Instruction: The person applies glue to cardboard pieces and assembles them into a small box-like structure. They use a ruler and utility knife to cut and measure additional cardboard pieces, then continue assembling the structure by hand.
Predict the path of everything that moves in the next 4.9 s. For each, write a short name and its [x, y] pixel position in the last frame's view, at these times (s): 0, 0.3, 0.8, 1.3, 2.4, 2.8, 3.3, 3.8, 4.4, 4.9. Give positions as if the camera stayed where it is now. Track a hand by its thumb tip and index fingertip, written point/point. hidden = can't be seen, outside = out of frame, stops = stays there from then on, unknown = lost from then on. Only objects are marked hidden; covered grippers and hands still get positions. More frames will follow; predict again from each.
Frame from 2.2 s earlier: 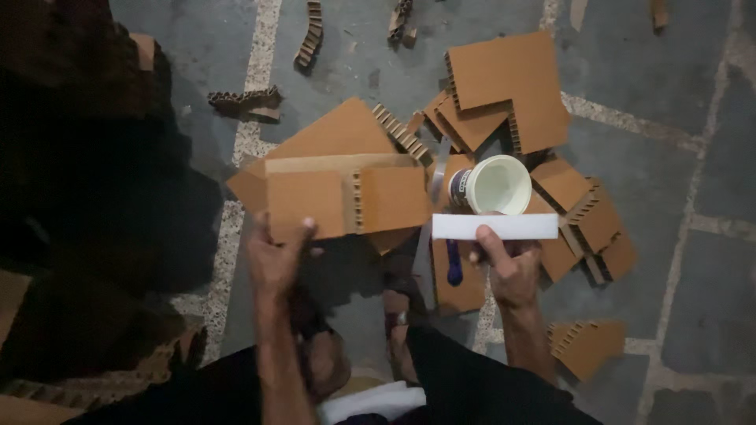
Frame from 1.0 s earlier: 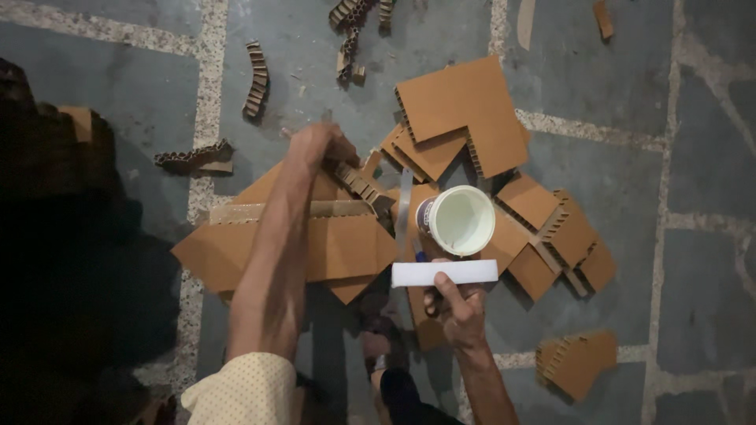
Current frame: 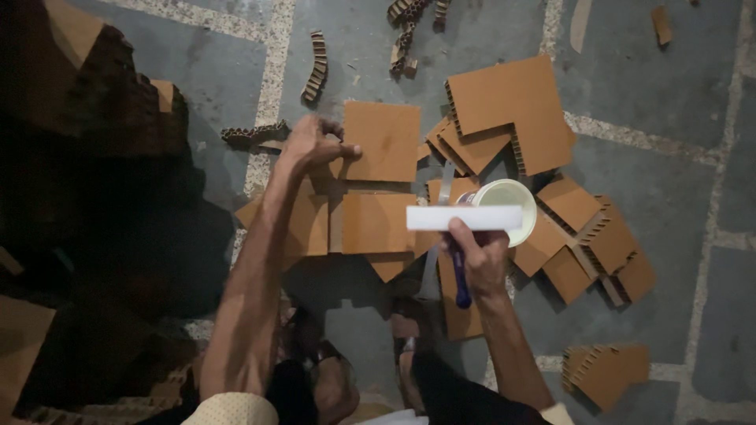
white foam strip: [464, 217] [409, 171] [358, 178] [378, 179] [427, 184] [432, 183] [524, 218] [552, 214] [520, 206] [529, 221]
left hand: [353, 153]/[343, 144] [345, 150]/[347, 139] [346, 151]/[342, 140] [355, 152]/[346, 133] [357, 153]/[342, 128] [356, 154]/[340, 130] [353, 151]/[344, 130] [349, 162]/[335, 148] [346, 136]/[322, 114] [341, 124]/[345, 109]
right hand: [453, 222]/[450, 212] [393, 185]/[394, 164] [358, 184]/[350, 169] [377, 189]/[383, 175] [427, 191]/[420, 179] [441, 195]/[438, 189] [500, 225]/[513, 219] [528, 219]/[545, 210] [505, 211]/[513, 199] [522, 221]/[523, 229]

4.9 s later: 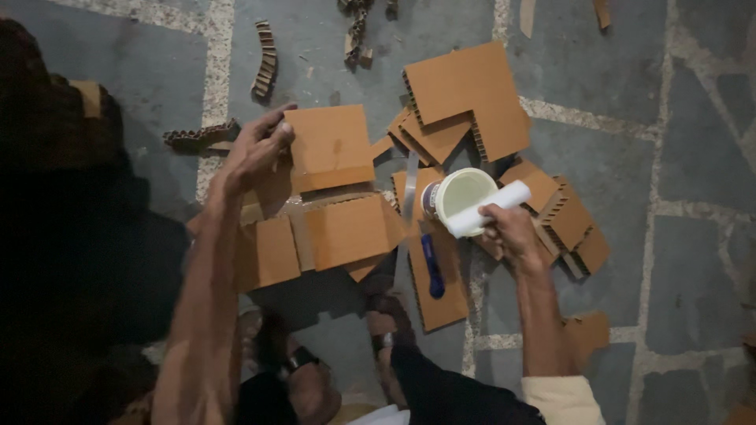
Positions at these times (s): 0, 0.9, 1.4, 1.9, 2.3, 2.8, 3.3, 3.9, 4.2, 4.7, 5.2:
three-panel honeycomb cardboard piece: [319, 201] [288, 209] [292, 211] [299, 211] [292, 210] [294, 210] [294, 215] [292, 218] [294, 221] [307, 217] [307, 217]
white foam strip: [489, 209] [305, 166] [298, 145] [290, 104] [307, 85] [307, 106] [315, 132] [315, 147] [324, 182] [504, 237] [502, 246]
left hand: [292, 126]/[295, 110] [279, 128]/[292, 110] [287, 132]/[299, 118] [289, 141]/[289, 111] [280, 142]/[264, 104] [282, 137]/[265, 103] [280, 141]/[260, 109] [292, 127]/[271, 102] [291, 132]/[271, 108] [246, 122]/[244, 130] [266, 112]/[257, 75]
right hand: [482, 209]/[484, 217] [286, 181]/[295, 156] [284, 154]/[290, 131] [266, 113]/[271, 100] [272, 93]/[287, 72] [289, 120]/[295, 110] [300, 150]/[311, 138] [305, 168]/[304, 151] [315, 200]/[313, 183] [480, 240]/[496, 225] [492, 253]/[497, 232]

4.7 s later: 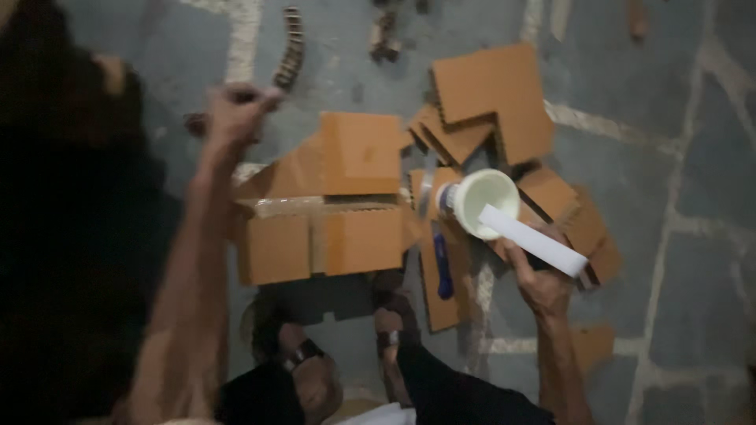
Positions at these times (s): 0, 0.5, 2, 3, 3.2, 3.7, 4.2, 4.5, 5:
three-panel honeycomb cardboard piece: [338, 207] [338, 207] [338, 207] [311, 229] [310, 233] [306, 238] [309, 237] [303, 240] [286, 218]
white foam strip: [533, 241] [524, 249] [508, 226] stops
left hand: [276, 98]/[272, 106] [315, 91]/[310, 51] [178, 264]/[152, 272] [245, 280]/[244, 272] [239, 282]/[236, 284] [243, 281]/[233, 277] [336, 282]/[305, 281] [342, 278]/[322, 276] [308, 273]/[276, 251]
right hand: [508, 241]/[526, 228] [516, 255]/[523, 235] [430, 274]/[434, 276] [398, 189]/[370, 162] [390, 209]/[366, 177] [368, 218]/[349, 187] [371, 211]/[348, 190] [369, 216]/[354, 206] [357, 234]/[354, 208]

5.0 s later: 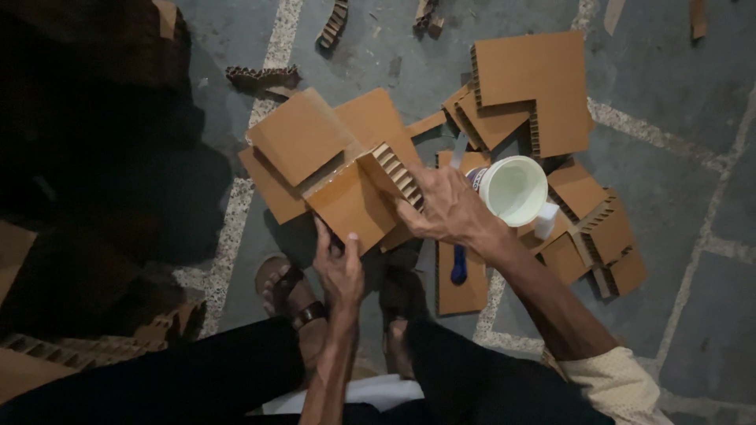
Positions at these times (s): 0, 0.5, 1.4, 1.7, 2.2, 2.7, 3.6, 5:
three-panel honeycomb cardboard piece: [343, 175] [335, 177] [348, 175] [352, 179] [368, 187] [373, 185] [376, 175] [413, 183]
left hand: [350, 235]/[322, 211] [351, 234]/[325, 210] [314, 152]/[306, 127] [328, 173]/[329, 142] [352, 200]/[368, 153] [380, 192]/[359, 164] [393, 181]/[365, 161] [394, 167]/[370, 149]
right hand: [407, 200]/[406, 176] [396, 202]/[399, 180] [397, 205]/[404, 184] [397, 204]/[405, 182] [395, 207]/[404, 178] [393, 204]/[402, 181] [392, 206]/[399, 185] [409, 213]/[426, 184]

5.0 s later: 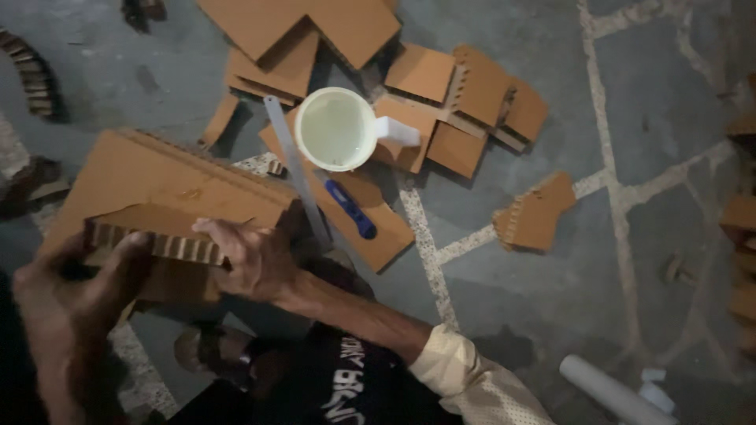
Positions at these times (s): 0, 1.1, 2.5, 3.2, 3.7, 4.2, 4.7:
three-panel honeycomb cardboard piece: [165, 248] [153, 259] [172, 267] [160, 278] [172, 268] [157, 279] [161, 278]
white cardboard tube: [614, 394] [614, 394] [429, 221] [438, 219] [435, 221] [432, 236] [432, 236]
left hand: [142, 242]/[115, 236] [140, 247]/[127, 242] [151, 247]/[140, 237] [143, 259]/[120, 248] [146, 249]/[110, 236] [140, 264]/[121, 250] [135, 258]/[120, 249]
right hand: [207, 264]/[201, 225] [469, 219]/[483, 198] [459, 233]/[481, 208] [471, 218]/[476, 212] [480, 216]/[486, 199] [280, 247]/[272, 237] [261, 234]/[255, 226]

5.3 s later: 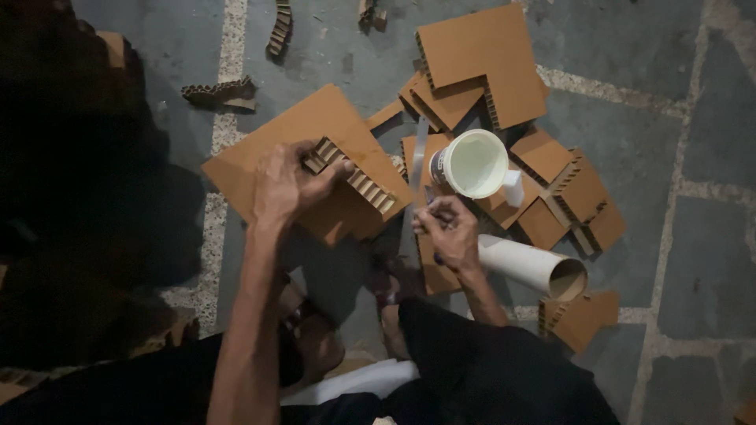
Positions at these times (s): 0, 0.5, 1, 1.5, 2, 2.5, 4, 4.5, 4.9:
three-panel honeycomb cardboard piece: [346, 187] [351, 188] [343, 181] [348, 187] [345, 184] [339, 181] [316, 186] [323, 175] [345, 191]
white cardboard tube: [532, 266] [532, 266] [531, 260] [535, 265] [522, 289] stops
thin yellow rubber band: hidden hidden hidden hidden [399, 198] [386, 169] [313, 217] [351, 182] [358, 234]
left hand: [349, 168]/[326, 151] [349, 170]/[318, 150] [343, 165]/[312, 142] [351, 169]/[313, 140] [347, 167]/[309, 133] [342, 161]/[311, 140] [276, 217]/[257, 178] [319, 173]/[231, 129] [338, 168]/[258, 124]
right hand: [425, 215]/[424, 207] [398, 188]/[395, 186] [582, 273]/[581, 266] [576, 277]/[587, 268] [398, 203]/[395, 192] [389, 181]/[384, 180] [340, 209]/[335, 137] [341, 201]/[343, 149] [378, 243]/[376, 186]

